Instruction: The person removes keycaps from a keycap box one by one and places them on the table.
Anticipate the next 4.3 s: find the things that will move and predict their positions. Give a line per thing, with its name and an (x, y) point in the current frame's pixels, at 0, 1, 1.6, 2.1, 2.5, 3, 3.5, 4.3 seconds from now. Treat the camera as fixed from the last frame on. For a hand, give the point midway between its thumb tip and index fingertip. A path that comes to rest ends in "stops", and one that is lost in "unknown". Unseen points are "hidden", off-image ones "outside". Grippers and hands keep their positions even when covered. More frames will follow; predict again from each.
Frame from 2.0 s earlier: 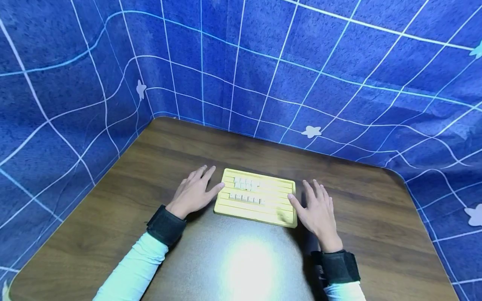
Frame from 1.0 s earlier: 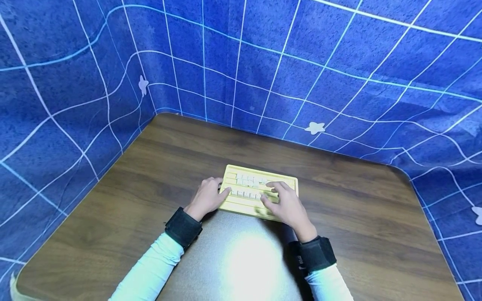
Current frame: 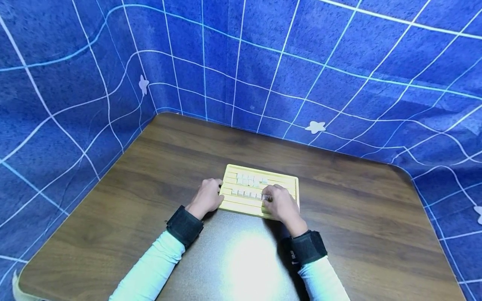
white keycap: (264, 197) (264, 196) (266, 195) (277, 194) (287, 195) (300, 195) (309, 198) (309, 201)
right hand: (259, 198) (260, 197) (262, 196) (271, 193) (282, 195) (295, 194) (305, 198) (306, 203)

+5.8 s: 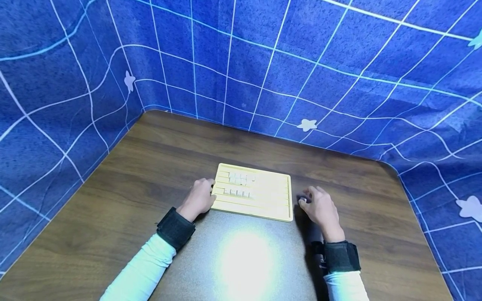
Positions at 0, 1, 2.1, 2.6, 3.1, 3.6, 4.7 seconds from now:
white keycap: (252, 195) (252, 195) (252, 195) (251, 194) (251, 194) (252, 194) (266, 193)
right hand: (297, 196) (265, 190) (247, 193) (247, 196) (247, 197) (247, 197) (261, 195)

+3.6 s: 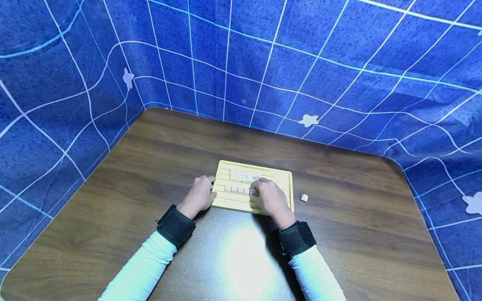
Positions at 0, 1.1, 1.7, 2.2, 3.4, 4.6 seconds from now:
white keycap: (252, 191) (266, 191) (289, 193) (312, 192) (309, 198) (309, 198)
right hand: (247, 194) (261, 192) (286, 193) (307, 193) (305, 199) (305, 199)

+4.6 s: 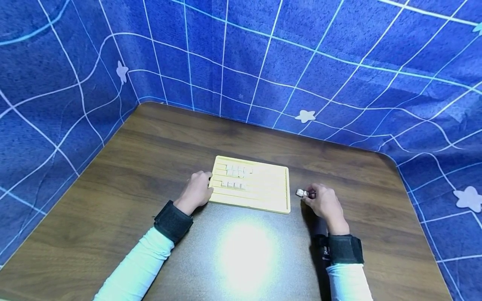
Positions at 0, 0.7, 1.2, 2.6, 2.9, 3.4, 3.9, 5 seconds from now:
white keycap: (242, 186) (242, 186) (242, 186) (241, 185) (242, 185) (242, 185) (243, 184) (286, 183)
right hand: (301, 194) (275, 185) (247, 185) (238, 187) (238, 187) (239, 186) (241, 185) (280, 184)

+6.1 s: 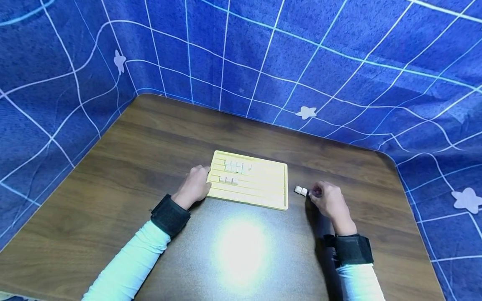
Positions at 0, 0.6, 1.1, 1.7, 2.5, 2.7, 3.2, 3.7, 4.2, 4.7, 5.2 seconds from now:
right hand: (308, 194) (305, 195) (305, 196) (304, 192) (267, 181) (256, 181) (238, 184) (232, 183) stops

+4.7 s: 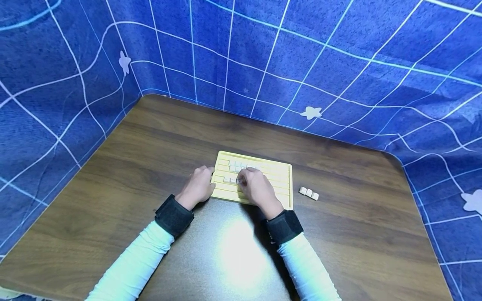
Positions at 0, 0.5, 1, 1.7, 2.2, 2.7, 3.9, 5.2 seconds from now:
white keycap: (239, 181) (239, 181) (247, 180) (281, 185) (298, 191) (301, 195) stops
right hand: (236, 181) (235, 181) (243, 181) (276, 185) (294, 191) (299, 195) (296, 191) (231, 179)

